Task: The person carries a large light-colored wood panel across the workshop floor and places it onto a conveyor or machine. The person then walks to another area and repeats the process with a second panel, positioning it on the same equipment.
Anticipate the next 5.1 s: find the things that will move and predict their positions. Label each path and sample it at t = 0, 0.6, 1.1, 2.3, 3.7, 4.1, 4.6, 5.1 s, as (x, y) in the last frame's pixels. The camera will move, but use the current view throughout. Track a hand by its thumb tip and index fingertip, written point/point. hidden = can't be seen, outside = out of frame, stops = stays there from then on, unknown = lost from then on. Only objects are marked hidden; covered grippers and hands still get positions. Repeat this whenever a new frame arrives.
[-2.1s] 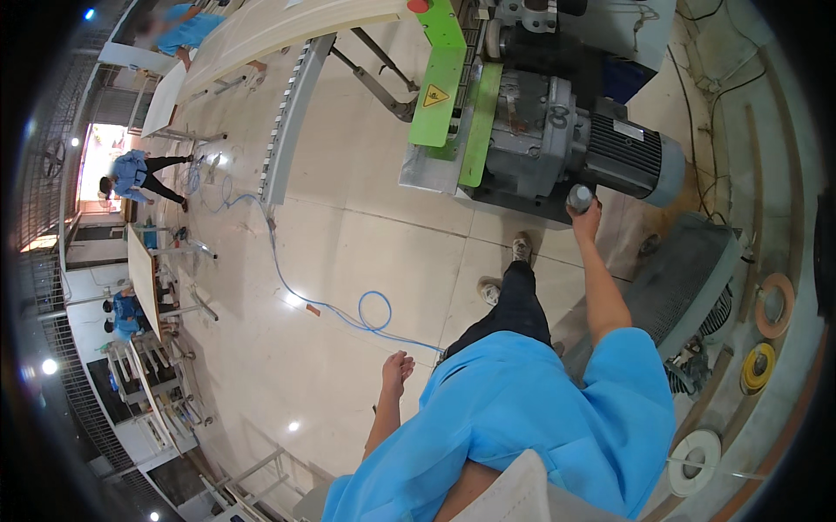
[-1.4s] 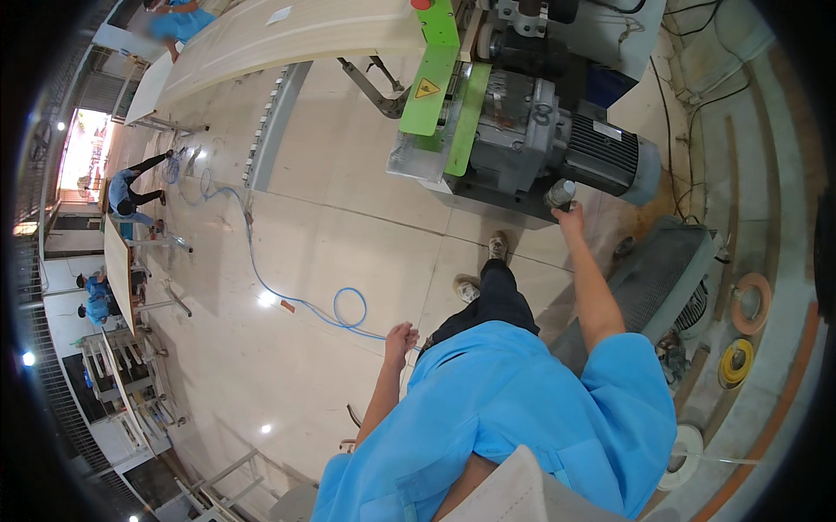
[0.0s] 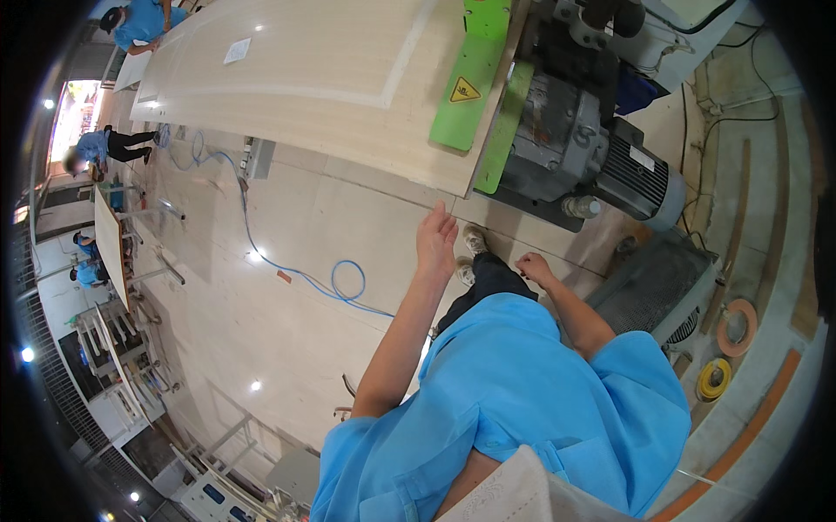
large light wood door panel: (294, 72) (271, 115) (266, 138) (222, 182) (231, 0) outside outside outside
left hand: (438, 205)/(442, 209) (425, 229)/(423, 222) (400, 267)/(400, 258) (263, 335)/(275, 325) (183, 110)/(195, 113) (209, 22)/(219, 27) outside outside
right hand: (516, 263)/(520, 265) (519, 260)/(522, 263) (479, 246)/(478, 254) (410, 227)/(410, 219) (236, 74)/(249, 74) outside outside outside

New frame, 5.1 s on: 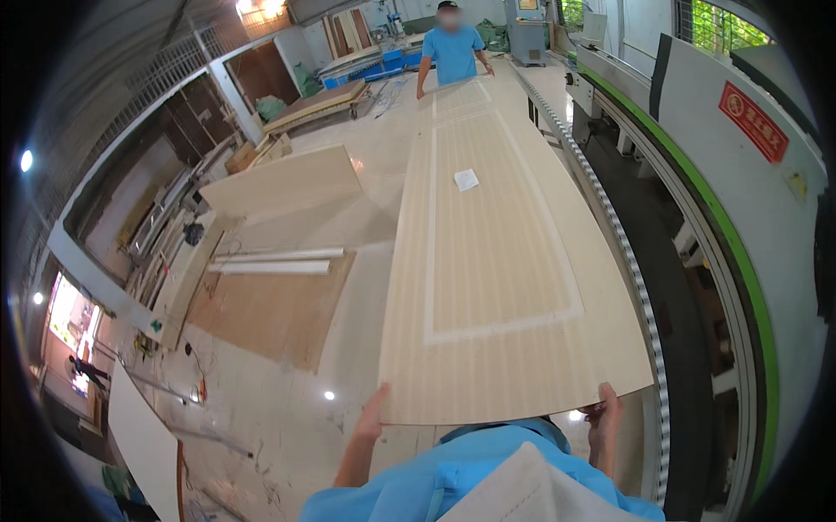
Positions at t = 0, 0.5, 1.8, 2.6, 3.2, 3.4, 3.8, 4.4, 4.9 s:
large light wood door panel: (490, 228) (485, 130) (502, 66) (521, 56) stops
left hand: (382, 385)/(397, 388) (411, 240)/(419, 254) (457, 103)/(462, 112) (495, 75)/(496, 85) (497, 69)/(498, 78) (501, 73)/(502, 82) (509, 77)/(509, 86) (507, 62)/(508, 63) (513, 64)/(513, 66)
right hand: (607, 384)/(597, 388) (575, 211)/(572, 221) (542, 84)/(543, 90) (559, 74)/(558, 79) (560, 70)/(559, 74) (564, 74)/(563, 78) (569, 78)/(569, 82) (511, 68)/(514, 68) (518, 71)/(521, 71)

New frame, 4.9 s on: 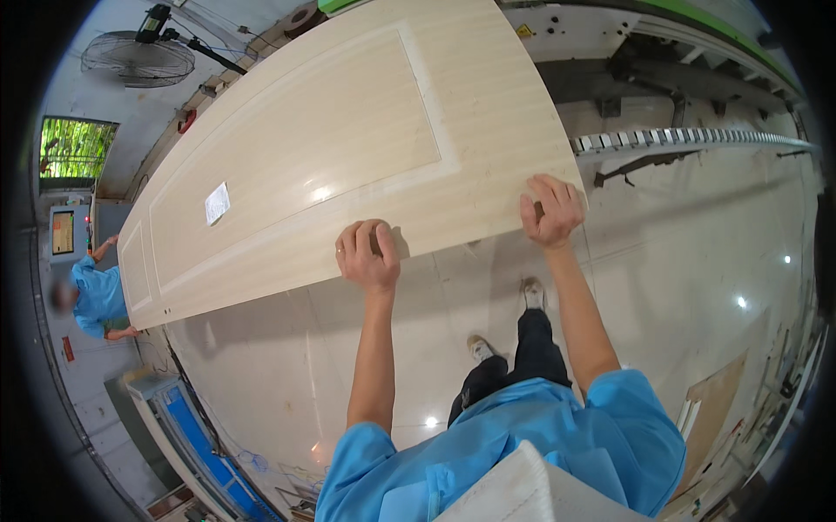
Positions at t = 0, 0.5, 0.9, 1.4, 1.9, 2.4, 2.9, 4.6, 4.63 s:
large light wood door panel: (287, 163) (301, 177) (302, 169) (294, 172) (284, 184) (381, 232) (486, 168) hidden hidden
left hand: (380, 224)/(380, 224) (379, 222)/(376, 221) (384, 221)/(381, 218) (399, 221)/(395, 215) (439, 231)/(433, 223) (477, 258)/(467, 243) (576, 235)/(557, 221) (815, 225)/(812, 227) (814, 225)/(811, 227)
right hand: (527, 195)/(535, 181) (522, 195)/(531, 187) (536, 187)/(539, 187) (560, 188)/(561, 186) (622, 194)/(623, 193) (655, 283)/(667, 255) (680, 374)/(676, 372) (783, 308)/(782, 308) (786, 306)/(785, 305)

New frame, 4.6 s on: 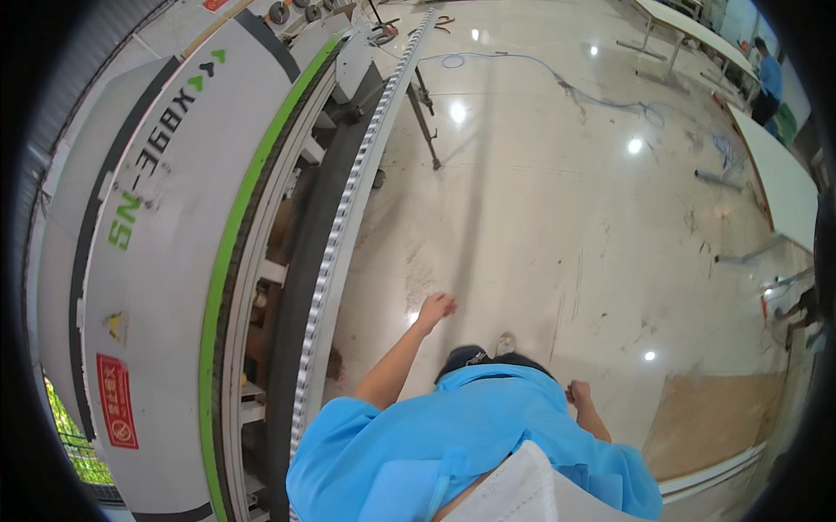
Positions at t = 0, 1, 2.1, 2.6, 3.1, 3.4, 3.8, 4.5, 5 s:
long metal roller support rail: (340, 228) (340, 228) (403, 55) (400, 51) (393, 53) (394, 54) (401, 54) stops
left hand: (449, 299)/(454, 303) (453, 67)/(459, 71) (436, 48)/(432, 45) (446, 41)/(442, 40) (434, 43)/(429, 44) (433, 44)/(428, 45) (461, 47)/(460, 47) (461, 31)/(461, 32) (481, 23)/(483, 25)
right hand: (571, 380)/(566, 385) (567, 95)/(566, 98) (430, 44)/(442, 44) (435, 38)/(448, 42) (425, 40)/(436, 41) (424, 42)/(434, 43) (414, 47)/(417, 48) (424, 34)/(425, 36) (433, 24)/(434, 25)

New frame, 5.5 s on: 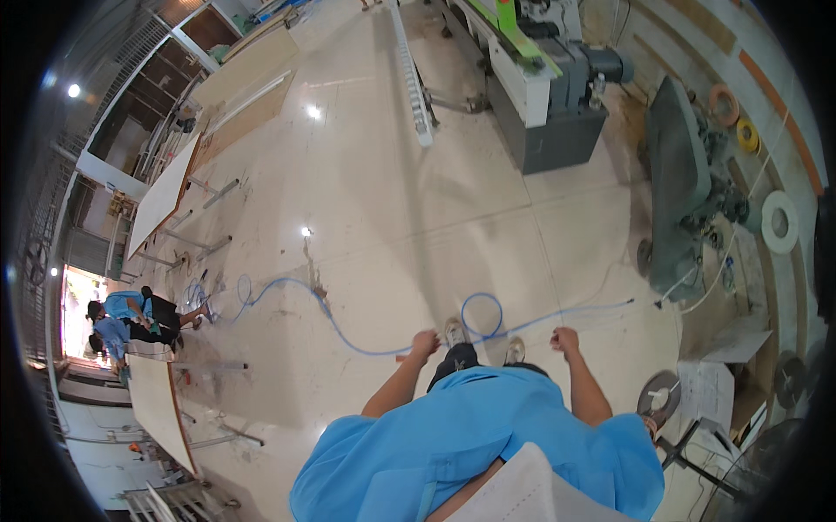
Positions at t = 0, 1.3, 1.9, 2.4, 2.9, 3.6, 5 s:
clear plastic water bottle: (597, 90) (597, 90) (598, 93) (593, 57) (536, 44) (535, 39) (532, 25)
left hand: (436, 332)/(438, 336) (436, 368)/(440, 374) (465, 313)/(467, 323) (518, 287)/(523, 296) (519, 244)/(526, 249) (531, 202)/(535, 209) (581, 207)/(583, 215)
right hand: (555, 331)/(553, 335) (557, 324)/(555, 329) (591, 112)/(606, 109) (589, 75)/(586, 76) (524, 46)/(526, 56) (523, 42)/(523, 54) (517, 26)/(518, 36)

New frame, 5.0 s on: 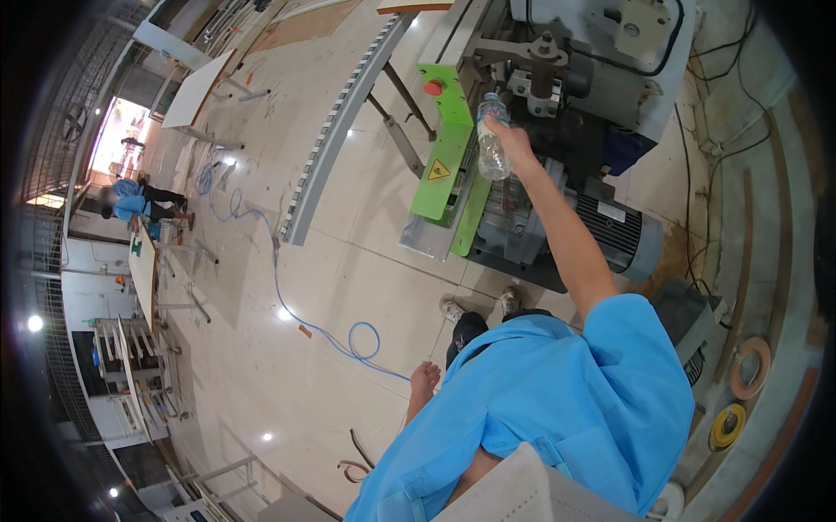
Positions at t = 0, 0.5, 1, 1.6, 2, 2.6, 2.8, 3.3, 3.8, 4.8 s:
large light wood door panel: (415, 5) (415, 5) (415, 5) (415, 5) (415, 5) (415, 5) (415, 5) (415, 5) (415, 5) (401, 123)
clear plastic water bottle: (492, 138) (496, 132) (492, 127) (520, 147) (554, 263) stops
left hand: (423, 361)/(431, 362) (423, 362)/(432, 363) (422, 358)/(431, 358) (423, 367)/(432, 368) (398, 362)/(406, 364) (368, 392)/(375, 393) (367, 399)/(374, 400) (352, 325)/(358, 325) (333, 277)/(344, 280) (292, 315)/(302, 320)
right hand: (488, 118)/(487, 131) (495, 109)/(488, 120) (489, 106)/(484, 117) (513, 137)/(523, 139) (554, 265)/(575, 249) (551, 266)/(578, 257) (557, 262)/(584, 255) (473, 336)/(475, 341) (416, 290)/(418, 293) (438, 308)/(450, 308)

